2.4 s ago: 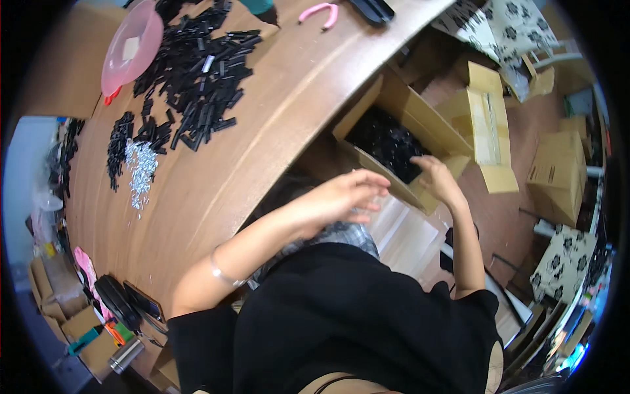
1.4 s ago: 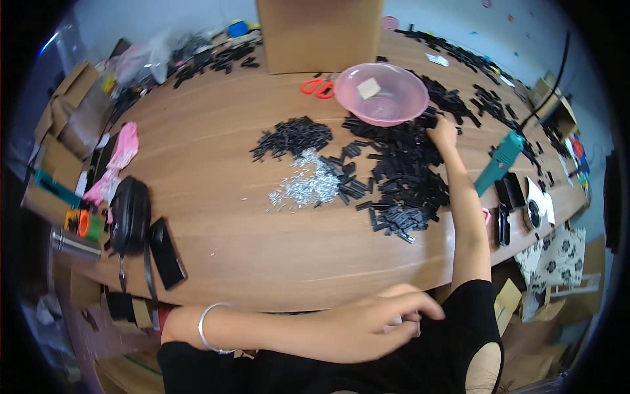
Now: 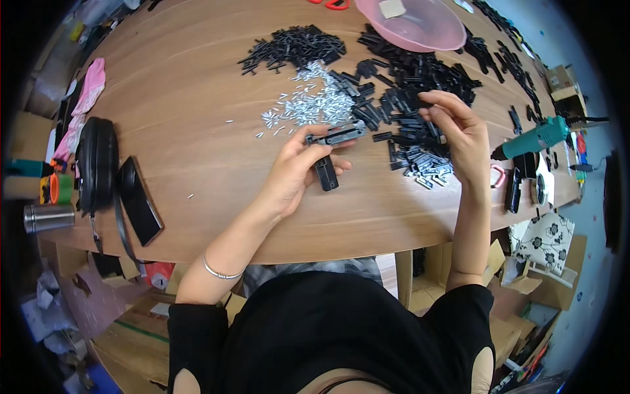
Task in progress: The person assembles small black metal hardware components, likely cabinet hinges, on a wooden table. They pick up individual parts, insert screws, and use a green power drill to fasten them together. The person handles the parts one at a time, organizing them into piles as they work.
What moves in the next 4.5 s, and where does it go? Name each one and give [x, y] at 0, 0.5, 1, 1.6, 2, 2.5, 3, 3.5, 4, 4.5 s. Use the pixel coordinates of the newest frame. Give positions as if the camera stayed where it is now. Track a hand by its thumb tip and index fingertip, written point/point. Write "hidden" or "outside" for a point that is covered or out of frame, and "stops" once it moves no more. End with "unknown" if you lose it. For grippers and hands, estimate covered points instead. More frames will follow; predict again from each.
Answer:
black L-shaped corner bracket: [326, 148] [310, 144] [310, 159] [325, 167] [249, 169] [226, 173] stops
black L-shaped corner bracket: hidden hidden hidden hidden [438, 74] [428, 116] [338, 161] [336, 154] [322, 139] [315, 158]
small black slider insert: [425, 104] [346, 135] [327, 168] [314, 167] hidden hidden hidden hidden hidden hidden
small black slider insert: hidden hidden hidden hidden hidden hidden hidden [463, 106] [363, 115] [328, 163]
left hand: [326, 144]/[328, 127] [355, 168]/[329, 132] [349, 174]/[327, 150] [328, 170]/[311, 147] [237, 162]/[234, 149] [378, 199]/[369, 134] [342, 140]/[358, 138] [343, 146]/[342, 134] [344, 154]/[330, 123] [354, 171]/[325, 146]
right hand: [432, 110]/[425, 93] [364, 137]/[361, 129] [344, 165]/[343, 159] [335, 168]/[329, 153] [437, 84]/[429, 70] [423, 129]/[418, 112] [470, 125]/[471, 118] [460, 103]/[462, 86] [379, 125]/[376, 113] [352, 160]/[348, 155]

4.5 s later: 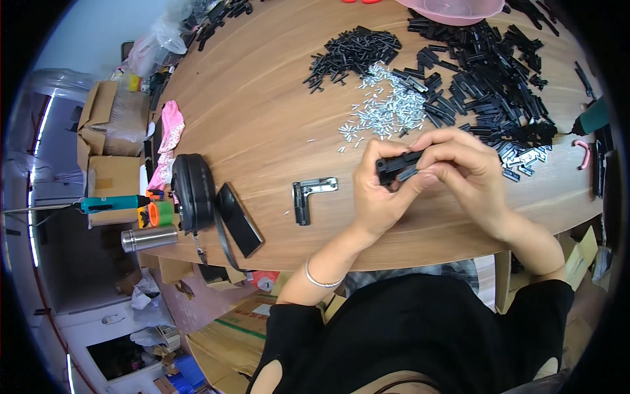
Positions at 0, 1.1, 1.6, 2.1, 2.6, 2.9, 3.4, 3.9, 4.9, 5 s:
black L-shaped corner bracket: [396, 167] [386, 191] [304, 187] [305, 198] stops
black L-shaped corner bracket: hidden hidden [527, 43] [456, 175] [432, 158] [436, 162] [428, 153] [423, 163] [431, 177] [432, 179]
small black slider insert: hidden hidden hidden hidden [543, 93] [545, 93] [475, 108] [443, 167] stops
left hand: [433, 178]/[402, 155] [408, 183]/[386, 167] [283, 151]/[273, 144] [454, 161]/[449, 139] [431, 151]/[433, 138] [436, 153]/[436, 145] [446, 160]/[434, 135] [468, 187]/[438, 148] [452, 172]/[429, 142] [451, 166]/[429, 134]
right hand: [429, 167]/[423, 162] [425, 185]/[415, 168] [525, 50]/[535, 42] [529, 85]/[522, 69] [549, 73]/[545, 64] [550, 91]/[547, 83] [492, 109]/[489, 93] [461, 162]/[458, 154] [458, 166]/[448, 150] [458, 162]/[447, 145]

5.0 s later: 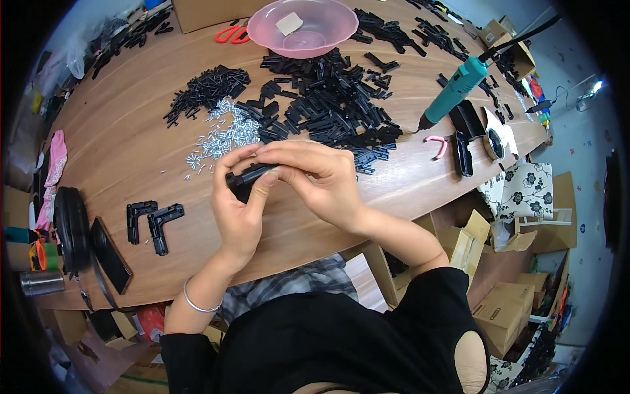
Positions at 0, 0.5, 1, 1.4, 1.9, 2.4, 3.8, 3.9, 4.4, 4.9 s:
black L-shaped corner bracket: [246, 180] [190, 168] [126, 186] stops
black L-shaped corner bracket: [382, 65] [382, 65] [363, 46] [251, 155] [257, 165] [255, 163] [225, 157] [173, 159] [148, 198] [148, 198]
black L-shaped corner bracket: hidden hidden hidden hidden hidden hidden hidden hidden [319, 108] [258, 158]
small black slider insert: hidden hidden hidden hidden [351, 70] [275, 158] hidden hidden hidden hidden
left hand: [271, 172]/[251, 148] [173, 167]/[177, 159] [202, 166]/[186, 137] [269, 152]/[260, 142] [265, 156]/[265, 145] [295, 176]/[268, 148] [224, 152]/[215, 147] [168, 154]/[161, 150] [255, 152]/[264, 142] [263, 156]/[263, 145]
right hand: [280, 168]/[264, 153] [300, 88]/[296, 75] [355, 67]/[364, 40] [365, 71]/[363, 65] [359, 68]/[352, 59] [286, 149]/[284, 143] [339, 98]/[330, 86] [375, 90]/[369, 77] [341, 125]/[338, 113] [375, 80]/[366, 76]

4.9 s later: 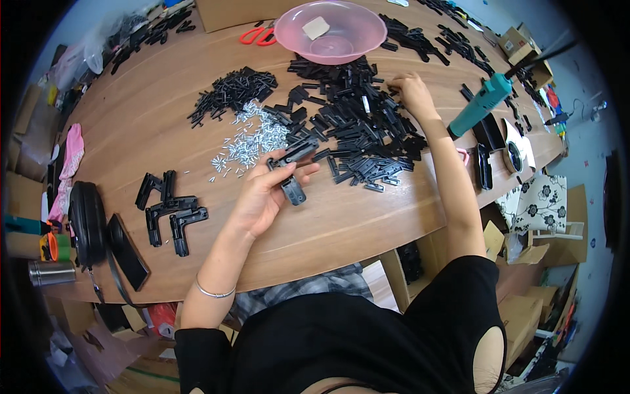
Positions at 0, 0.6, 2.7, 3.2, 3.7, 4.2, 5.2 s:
black L-shaped corner bracket: [288, 165] [293, 164] [149, 205] [151, 211] stops
black L-shaped corner bracket: hidden hidden [385, 41] [373, 75] [274, 168] [271, 169] [272, 189]
small black slider insert: [393, 89] [316, 130] hidden hidden hidden hidden hidden
small black slider insert: hidden hidden hidden hidden [376, 72] [301, 138] [281, 188]
left hand: [291, 162]/[290, 150] [304, 165]/[299, 149] [143, 194]/[136, 192] [288, 162]/[280, 124] [276, 163]/[279, 151] [288, 173]/[275, 151] [301, 193]/[274, 178]
right hand: [399, 89]/[391, 84] [332, 129]/[328, 119] [378, 55]/[379, 53] [383, 80]/[383, 75] [382, 69]/[375, 63] [319, 136]/[313, 129] [292, 178]/[285, 168]

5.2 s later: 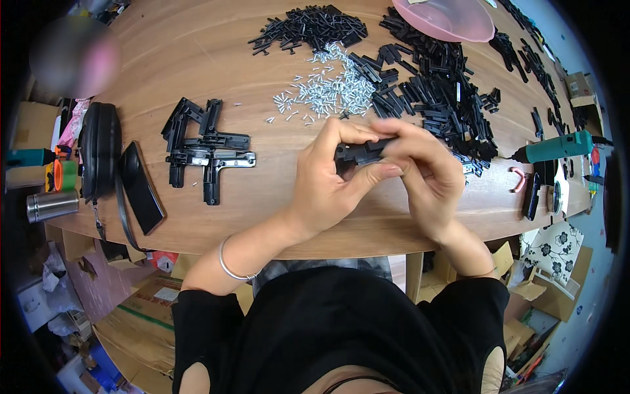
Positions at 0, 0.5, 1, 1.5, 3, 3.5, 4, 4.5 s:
black L-shaped corner bracket: [181, 145] [181, 145] [181, 145] [181, 145] [181, 145] [181, 145] [181, 142] [161, 168]
black L-shaped corner bracket: [356, 155] [280, 119] [202, 150] [257, 200] [365, 254] [305, 190] [296, 195] [296, 195]
small black pin: hidden hidden [293, 43] [312, 177] hidden hidden hidden hidden
small black pin: hidden hidden hidden hidden hidden hidden [261, 49] [286, 83]
left hand: [394, 172]/[364, 142] [320, 98]/[296, 103] [178, 143]/[196, 131] [235, 197]/[264, 177] [344, 257]/[356, 228] [254, 190]/[258, 174] [195, 142]/[169, 138] [160, 156]/[164, 138]
right hand: [389, 150]/[388, 137] [318, 99]/[304, 84] [304, 44]/[292, 38] [323, 184]/[322, 167] [363, 243]/[353, 237] [346, 203]/[331, 185] [276, 50]/[268, 44] [283, 73]/[284, 70]

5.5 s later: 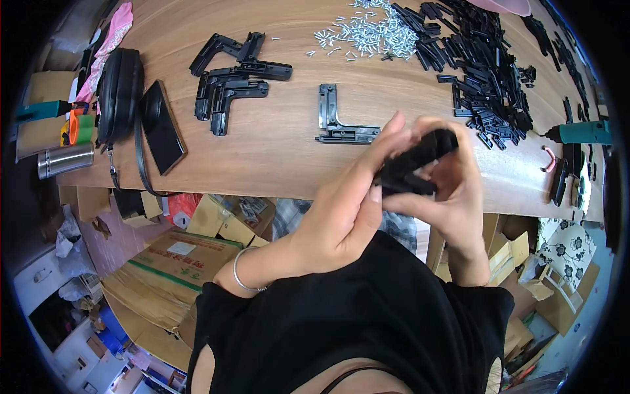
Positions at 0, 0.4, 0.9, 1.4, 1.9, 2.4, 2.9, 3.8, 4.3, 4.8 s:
black L-shaped corner bracket: [253, 64] [253, 64] [253, 64] [253, 64] [254, 48] [214, 117] [215, 144] [231, 152] [308, 136] [371, 147]
black L-shaped corner bracket: [408, 169] [401, 244] [378, 215] [274, 156] [277, 131] [264, 142] [282, 149] [268, 142] stops
small black pin: hidden hidden hidden hidden hidden hidden hidden outside [326, 172] [363, 182]
left hand: [377, 187]/[396, 128] [373, 229]/[418, 174] [349, 210]/[366, 180] [282, 156]/[265, 129] [296, 142]/[274, 106] [209, 127]/[231, 97] [216, 151]/[223, 130] [224, 161]/[230, 130] [283, 143]/[312, 110] [360, 191]/[358, 129]
right hand: [400, 202]/[409, 145] [409, 201]/[407, 203] [364, 184]/[346, 189] [376, 141]/[363, 122] [291, 65]/[279, 32] [276, 107]/[260, 84] [319, 175]/[298, 158] [300, 6]/outside [340, 172]/[334, 155] [374, 187]/[381, 176]

